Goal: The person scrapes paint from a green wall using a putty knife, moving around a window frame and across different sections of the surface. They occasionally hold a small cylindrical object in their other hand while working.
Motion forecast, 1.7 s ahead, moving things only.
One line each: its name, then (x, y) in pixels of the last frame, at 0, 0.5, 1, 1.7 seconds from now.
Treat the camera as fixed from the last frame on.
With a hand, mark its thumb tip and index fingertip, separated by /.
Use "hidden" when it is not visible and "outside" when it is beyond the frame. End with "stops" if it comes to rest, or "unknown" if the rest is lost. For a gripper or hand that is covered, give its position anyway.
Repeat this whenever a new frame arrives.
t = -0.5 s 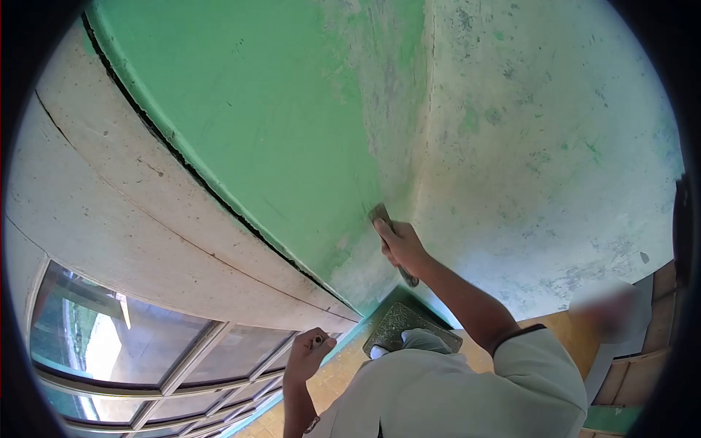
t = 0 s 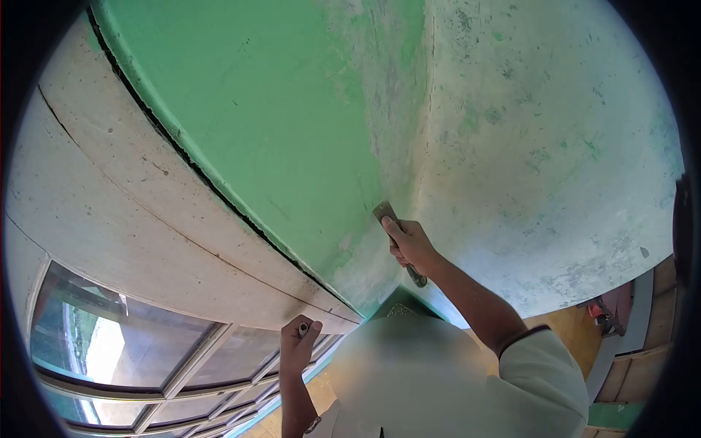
putty knife: (400, 243) (401, 252) (398, 233) (411, 257)
small dark cylindrical object: (303, 330) (335, 331) (347, 330) (345, 324)
left hand: (319, 325)/(314, 334) (336, 321)/(338, 323) (358, 326)/(360, 319) (360, 319)/(360, 312)
right hand: (387, 221)/(394, 243) (385, 230)/(395, 253) (386, 210)/(395, 237) (392, 234)/(405, 254)

